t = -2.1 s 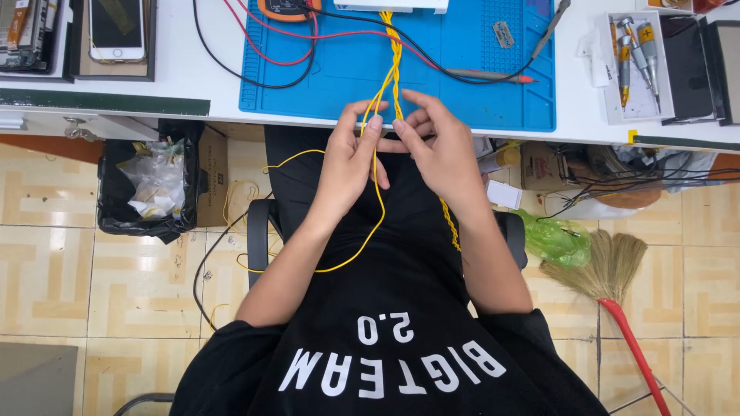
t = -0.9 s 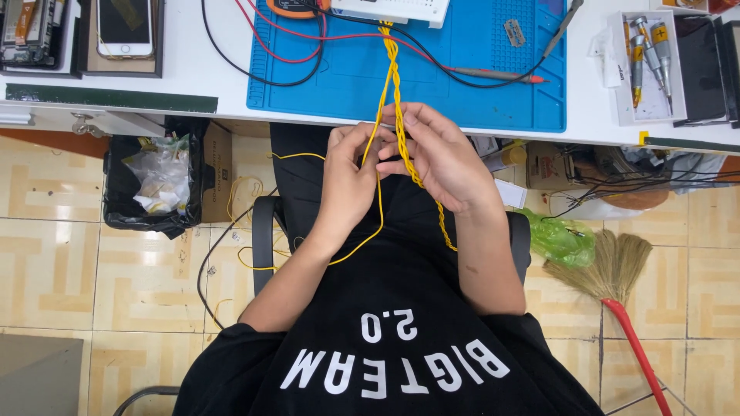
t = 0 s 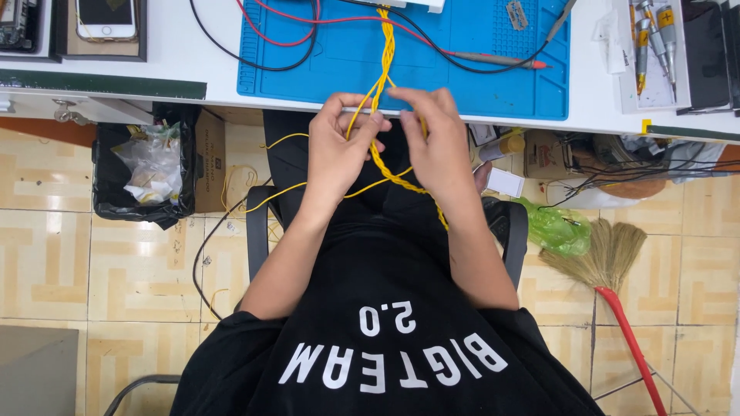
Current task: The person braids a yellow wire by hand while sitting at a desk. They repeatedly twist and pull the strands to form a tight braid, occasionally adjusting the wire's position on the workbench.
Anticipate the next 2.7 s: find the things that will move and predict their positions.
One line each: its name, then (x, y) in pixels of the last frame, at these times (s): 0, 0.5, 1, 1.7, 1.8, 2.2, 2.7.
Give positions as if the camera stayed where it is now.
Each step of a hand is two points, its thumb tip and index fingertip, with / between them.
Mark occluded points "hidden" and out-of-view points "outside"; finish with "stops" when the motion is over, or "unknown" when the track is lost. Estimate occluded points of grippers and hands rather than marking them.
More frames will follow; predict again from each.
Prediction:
yellow braided wire: (377, 133) (369, 170) (381, 156) (383, 148) (385, 146) (387, 157) (395, 154)
left hand: (380, 115)/(373, 103) (351, 108)/(349, 99) (368, 148)/(383, 126) (401, 148)/(398, 134) (399, 148)/(398, 135) (371, 123)/(389, 122) (366, 103)/(379, 98)
right hand: (407, 111)/(392, 89) (464, 75)/(457, 90) (398, 143)/(378, 133) (380, 147)/(393, 130) (382, 148)/(398, 132) (397, 170)/(396, 171) (419, 216)/(417, 211)

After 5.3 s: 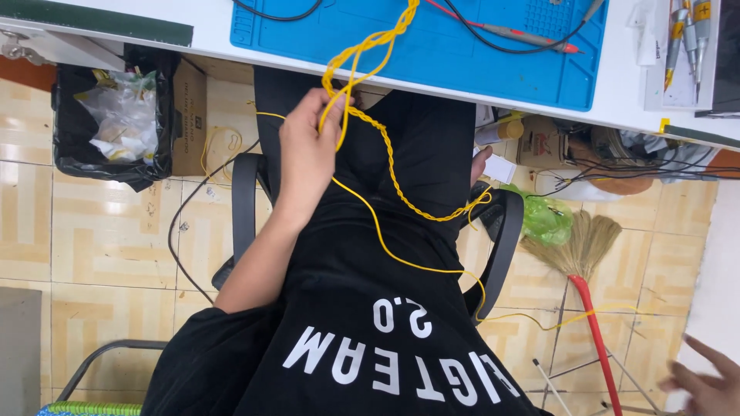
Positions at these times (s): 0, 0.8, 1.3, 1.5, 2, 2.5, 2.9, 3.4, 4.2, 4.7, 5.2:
yellow braided wire: (382, 133) (399, 120) (413, 101) (409, 107) (435, 82) (432, 113) (422, 119) (412, 123) (412, 125) (408, 125) (404, 140)
left hand: (343, 99)/(352, 106) (406, 156)/(382, 163) (386, 141)/(353, 118) (390, 155)/(370, 117) (329, 40)/(325, 52) (351, 90)/(359, 101) (378, 86)/(400, 94) (402, 90)/(410, 89) (415, 118)/(420, 100) (415, 115)/(432, 104) (420, 115)/(437, 84)
right hand: (648, 339)/(654, 309) (401, 120)/(392, 113) (412, 106)/(398, 110) (396, 113)/(394, 107) (454, 88)/(439, 83) (457, 96)/(433, 89) (461, 100)/(436, 97) (448, 105)/(425, 110) (422, 120)/(425, 99) (408, 130)/(436, 109) (414, 174)/(405, 167)

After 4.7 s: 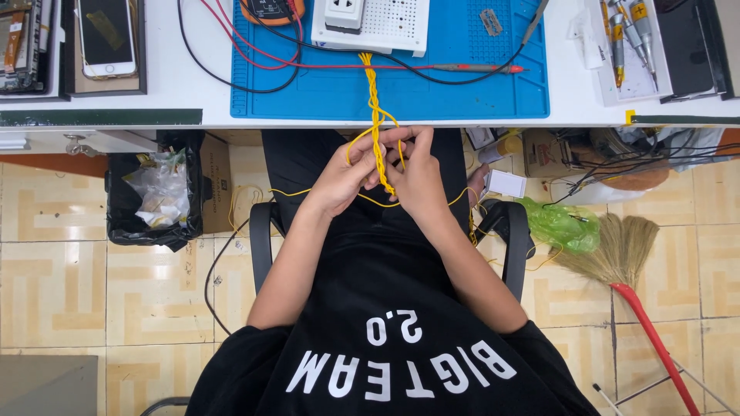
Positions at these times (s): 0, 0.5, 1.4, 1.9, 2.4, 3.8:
yellow braided wire: (379, 156) (373, 168) (395, 137) (395, 157) (351, 190) (385, 151)
left hand: (381, 147)/(397, 135) (379, 145)/(394, 118) (368, 163)/(369, 156) (407, 220)/(418, 192) (410, 204)/(414, 203) (376, 179)/(386, 179)
right hand: (382, 160)/(401, 138) (388, 196)/(379, 191) (436, 90)/(422, 81) (454, 90)/(434, 83) (395, 191)/(391, 172) (452, 124)/(461, 76)

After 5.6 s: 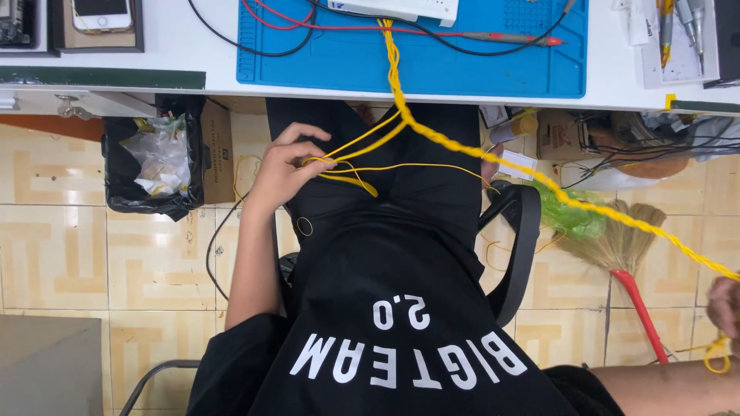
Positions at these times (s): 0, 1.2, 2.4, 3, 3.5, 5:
yellow braided wire: (434, 136) (411, 151) (408, 146) (409, 145) (423, 127) (395, 154)
left hand: (334, 164)/(330, 167) (391, 176)/(394, 184) (420, 213)/(430, 216) (394, 172)/(397, 138) (373, 154)/(388, 159) (406, 185)/(392, 162)
right hand: (719, 271)/(693, 293) (410, 133)/(383, 127) (383, 145)/(388, 128) (391, 140)/(397, 122) (411, 118)/(404, 126) (402, 146)/(392, 129)

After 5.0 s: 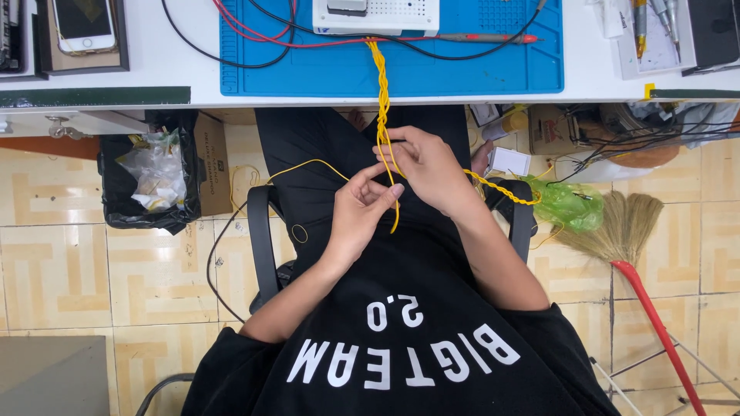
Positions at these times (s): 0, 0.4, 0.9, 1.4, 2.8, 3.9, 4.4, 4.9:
yellow braided wire: (387, 156) (387, 157) (390, 138) (401, 130) (374, 152) (403, 146) (402, 170) (387, 161)
left hand: (400, 187)/(385, 164) (403, 183)/(389, 173) (380, 159)/(381, 149) (374, 148)/(371, 142) (361, 144)/(360, 107) (403, 118)/(404, 111) (355, 92)/(373, 104) (393, 132)/(382, 120)
right hand: (393, 148)/(383, 131) (385, 153)/(378, 130) (396, 143)/(390, 131) (402, 133)/(403, 129) (369, 177)/(368, 144) (418, 128)/(410, 113) (505, 144)/(495, 161) (419, 144)/(413, 149)

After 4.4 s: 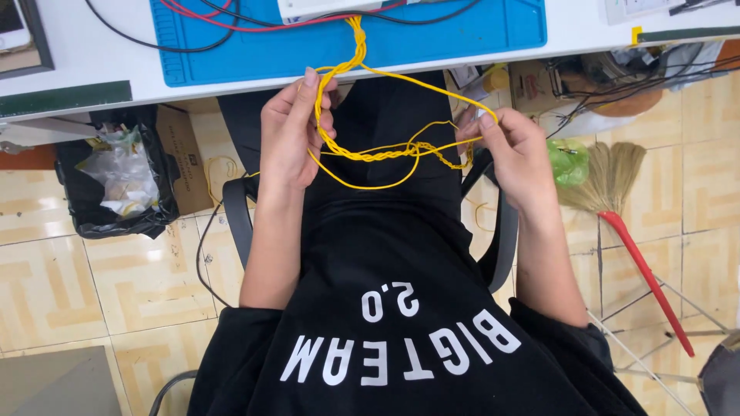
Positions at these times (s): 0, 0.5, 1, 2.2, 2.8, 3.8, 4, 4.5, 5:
yellow braided wire: (376, 154) (360, 145) (372, 157) (408, 135) (325, 153) (401, 139) (395, 142) (417, 169) (429, 164)
left hand: (312, 74)/(335, 84) (362, 112)/(348, 100) (397, 142)/(400, 129) (425, 153)/(421, 147) (178, 60)/(200, 45) (365, 153)/(382, 148) (384, 207)/(400, 192) (331, 134)/(330, 133) (306, 119)/(276, 105)
right hand: (483, 113)/(475, 131) (392, 122)/(387, 127) (379, 160)/(384, 172) (520, 76)/(498, 82) (432, 127)/(457, 90) (491, 218)/(437, 240) (447, 239)/(407, 242) (661, 207)/(606, 276) (695, 105)/(659, 168)

